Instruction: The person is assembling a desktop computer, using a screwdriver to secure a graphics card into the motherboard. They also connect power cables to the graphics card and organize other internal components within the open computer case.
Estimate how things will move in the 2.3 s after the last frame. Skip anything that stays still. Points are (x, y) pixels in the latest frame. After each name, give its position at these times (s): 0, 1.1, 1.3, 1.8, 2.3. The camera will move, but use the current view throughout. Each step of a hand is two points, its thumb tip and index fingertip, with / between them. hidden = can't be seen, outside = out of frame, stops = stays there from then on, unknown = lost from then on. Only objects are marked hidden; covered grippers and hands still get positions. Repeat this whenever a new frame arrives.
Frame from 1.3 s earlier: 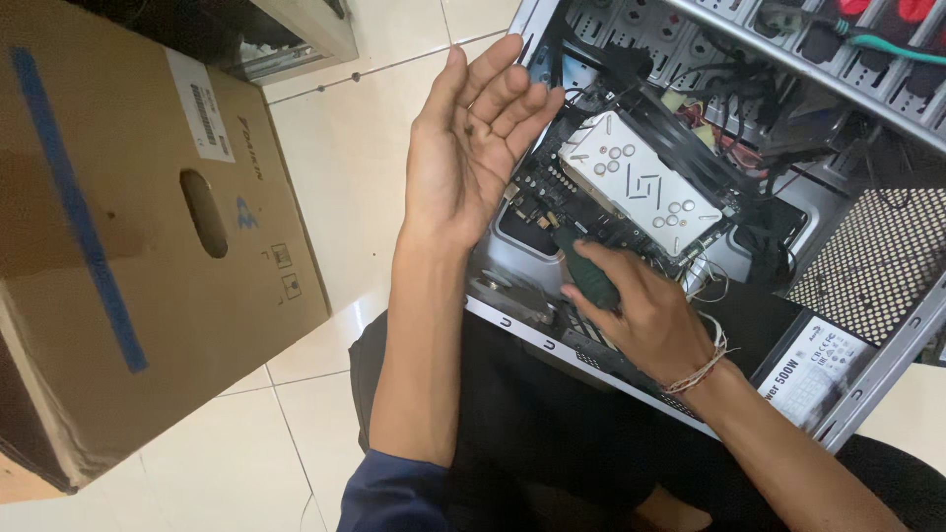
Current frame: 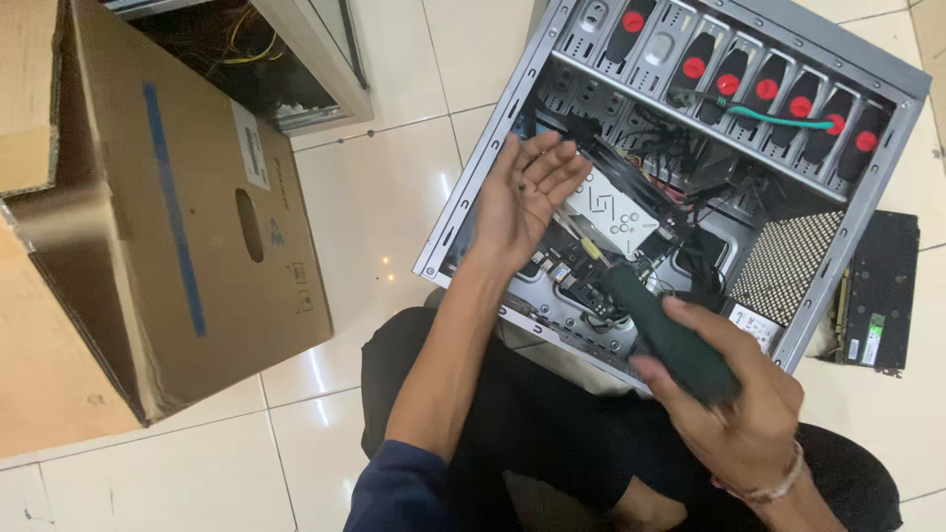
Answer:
green-handled screwdriver: (647, 312) (578, 270) (573, 265) (577, 259) (579, 259)
small dark screws: (522, 188) (466, 167) (474, 168) (487, 171) (487, 171)
left hand: (514, 134)/(556, 140) (453, 116)/(482, 115) (460, 117)/(490, 118) (476, 119)/(509, 124) (478, 120)/(510, 123)
right hand: (640, 366)/(680, 308) (572, 294)/(576, 256) (571, 290)/(575, 252) (572, 284)/(577, 247) (575, 280)/(580, 246)

